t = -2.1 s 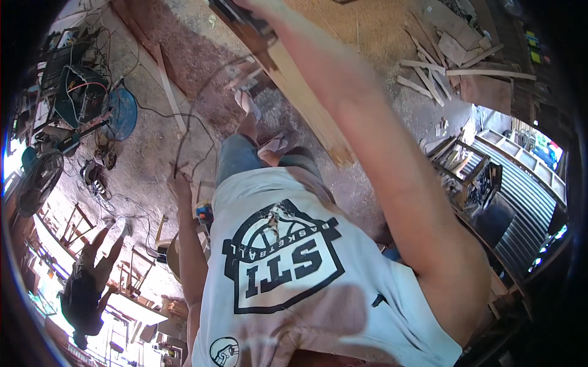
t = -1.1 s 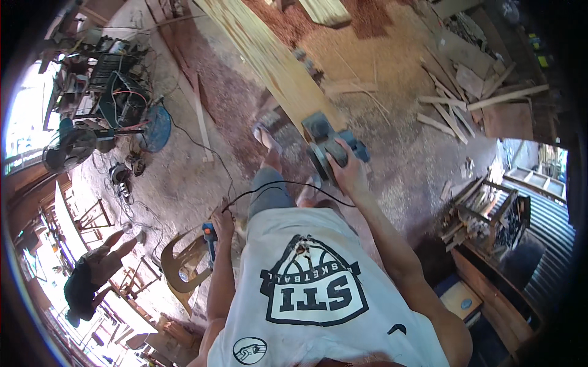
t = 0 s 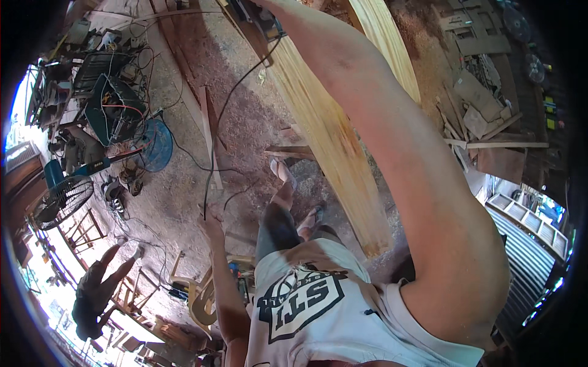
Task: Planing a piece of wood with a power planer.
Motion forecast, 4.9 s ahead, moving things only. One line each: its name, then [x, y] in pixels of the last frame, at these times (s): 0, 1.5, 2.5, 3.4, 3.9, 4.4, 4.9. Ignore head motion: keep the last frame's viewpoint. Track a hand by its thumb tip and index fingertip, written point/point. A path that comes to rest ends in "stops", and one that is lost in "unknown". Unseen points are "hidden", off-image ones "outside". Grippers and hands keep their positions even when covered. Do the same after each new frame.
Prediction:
blue-gray power planer: [253, 13] [270, 11] [282, 62] outside outside outside outside
black power cord: [219, 121] [237, 145] [195, 113] [179, 33] [168, 16] [154, 48] [180, 34]
left hand: [206, 206]/[216, 202] [188, 171]/[198, 175] [145, 109]/[149, 122] [132, 64]/[141, 71] [124, 65]/[130, 67] [135, 47]/[137, 55] [148, 28]/[149, 41]
right hand: outside [265, 5]/outside [278, 81]/[291, 62] outside outside outside outside

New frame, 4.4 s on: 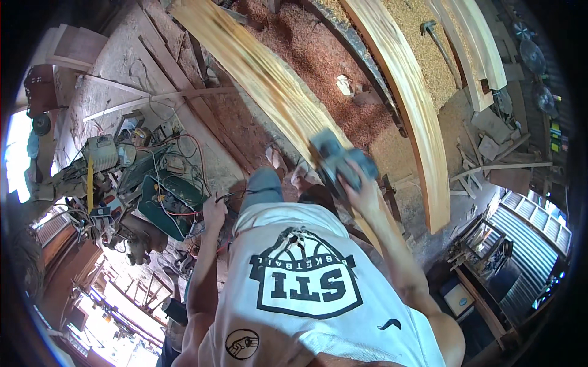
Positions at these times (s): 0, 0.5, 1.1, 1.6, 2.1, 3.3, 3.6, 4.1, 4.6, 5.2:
blue-gray power planer: [340, 163] [326, 134] [228, 21] outside [286, 100] [217, 29] [300, 231] [293, 298] [329, 316] [375, 327]
black power cord: [243, 193] [271, 180] [248, 137] [187, 84] [215, 137] [188, 81] [225, 175] [285, 211] [325, 259] [364, 294]
left hand: [221, 195]/[224, 199] [230, 176]/[234, 185] [203, 161]/[210, 165] [169, 149]/[178, 155] [182, 145]/[186, 153] [143, 113]/[140, 107] [206, 72]/[211, 52] [324, 160]/[339, 146] [372, 223]/[384, 213] [393, 260]/[403, 248]
right hand: [341, 179]/[348, 159] [327, 146]/[333, 127] [218, 20]/[225, 12] outside [287, 117]/[295, 101] [201, 29]/[222, 20] [295, 223]/[314, 224] [301, 302]/[304, 302] [327, 318]/[330, 320] [373, 327]/[379, 326]

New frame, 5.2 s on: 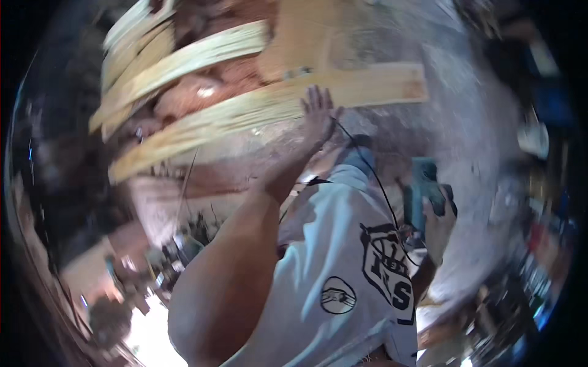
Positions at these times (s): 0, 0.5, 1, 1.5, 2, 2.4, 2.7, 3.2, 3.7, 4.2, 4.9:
blue-gray power planer: [427, 197] [460, 113] [467, 88] [449, 113] [438, 119] [439, 107] [439, 108] [437, 106] [459, 96] [422, 75] [255, 104]
black power cord: [375, 174] [395, 137] [448, 128] [437, 130] [440, 144] [441, 144] [441, 145] [441, 143] [446, 142] [430, 154] [338, 158]
left hand: [333, 109]/[316, 90] [332, 112]/[312, 97] [394, 146]/[387, 134] [448, 172]/[440, 169] [456, 176]/[452, 176] [458, 175]/[454, 176] [461, 172]/[456, 176] [462, 172]/[456, 175] [452, 173]/[451, 175] [413, 217]/[415, 214] [364, 222]/[367, 219]
right hand: [421, 201]/[436, 188] [464, 110]/[464, 97] [463, 88]/[456, 76] [442, 102]/[438, 98] [433, 121]/[429, 114] [438, 112]/[434, 102] [439, 111]/[435, 102] [439, 109]/[435, 101] [459, 99]/[453, 88] [424, 73]/[411, 61] [245, 110]/[237, 100]

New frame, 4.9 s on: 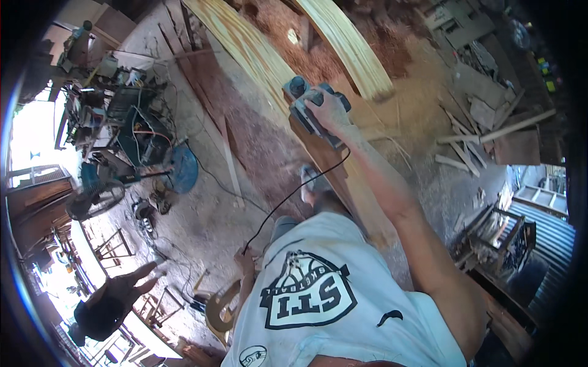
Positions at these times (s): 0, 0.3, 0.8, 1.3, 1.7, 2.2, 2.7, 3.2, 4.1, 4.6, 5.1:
blue-gray power planer: [315, 110] [276, 56] [230, 14] outside [279, 69] [238, 17] [199, 0] [277, 76] [229, 19] [341, 145] [380, 202]
black power cord: [289, 195] [257, 159] [229, 117] [206, 84] [237, 143] [226, 107] [202, 79] [239, 156] [219, 102] [261, 199] [279, 221]
left hand: [247, 245]/[251, 246] [227, 216]/[231, 217] [189, 181]/[186, 180] [163, 142]/[172, 140] [182, 144]/[189, 157] [184, 135]/[194, 140] [179, 148]/[185, 154] [197, 178]/[203, 180] [188, 160]/[195, 163] [217, 206]/[221, 209] [242, 229]/[245, 223]
right hand: [307, 103]/[314, 90] [264, 48]/[271, 40] [219, 7]/[225, 4] outside [277, 76]/[284, 63] [233, 15]/[241, 9] outside [274, 82]/[282, 68] [211, 5]/[215, 5] [337, 141]/[344, 128] [382, 194]/[384, 194]

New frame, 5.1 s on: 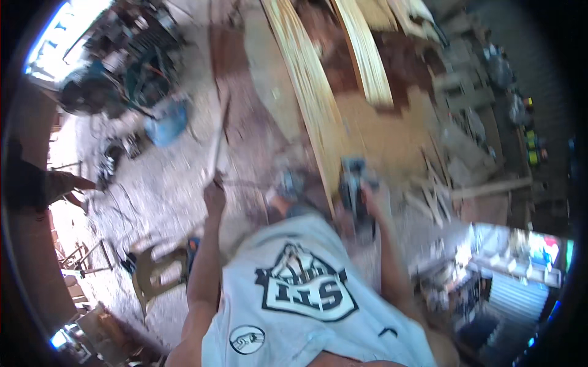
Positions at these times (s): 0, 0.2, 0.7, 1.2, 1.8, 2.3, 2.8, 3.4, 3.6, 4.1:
blue-gray power planer: [358, 191] [356, 189] [349, 233] [342, 202] [315, 104] [302, 69] [291, 41] [275, 8] outside outside
black power cord: [253, 184] [281, 216] [273, 258] [283, 237] [265, 182] [250, 144] [232, 107] [223, 66] [221, 52] [222, 33]
left hand: [214, 178]/[218, 175] [213, 232]/[215, 225] [229, 274]/[227, 272] [235, 276]/[235, 272] [214, 230]/[217, 231] [198, 180]/[204, 186] [167, 125]/[169, 135] [156, 75]/[159, 81] [157, 60]/[160, 67] [165, 45]/[166, 53]
right hand: [363, 182]/[364, 185] [360, 179]/[361, 183] [347, 231]/[356, 218] [339, 197]/[347, 184] [310, 90]/[317, 86] [295, 58]/[302, 56] [285, 30]/[292, 30] [271, 0]/[276, 2] outside outside

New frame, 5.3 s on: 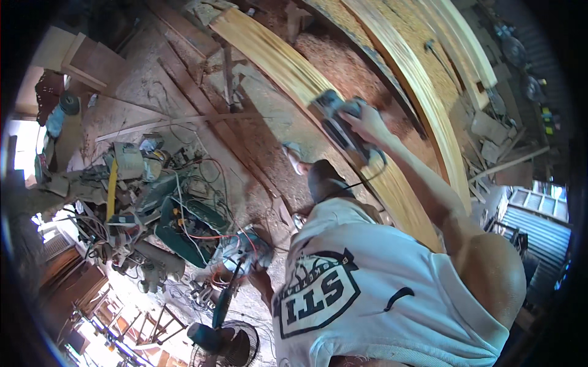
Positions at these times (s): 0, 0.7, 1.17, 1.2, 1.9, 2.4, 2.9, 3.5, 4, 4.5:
blue-gray power planer: [347, 125] [405, 222] [424, 261] [424, 263] [428, 255] [446, 298] [442, 273] [421, 234] [389, 180] [361, 138]
black power cord: [349, 187] [334, 253] [368, 276] [370, 276] [378, 285] [400, 315] [395, 290] [376, 275] [353, 243] [328, 221]
left hand: [255, 257]/[257, 259] [277, 284]/[276, 276] [332, 305]/[326, 304] [333, 306]/[328, 305] [353, 327]/[351, 322] [382, 325]/[378, 324] [368, 326]/[368, 324] [357, 320]/[359, 316] [335, 302]/[338, 299] [308, 282]/[312, 281]
right hand: [344, 113]/[348, 107] [404, 219]/[409, 205] [423, 262]/[428, 249] [424, 264]/[429, 250] [426, 257]/[428, 249] [444, 304]/[448, 295] [441, 276]/[444, 266] [421, 231]/[421, 220] [387, 172]/[386, 161] [353, 133]/[353, 121]

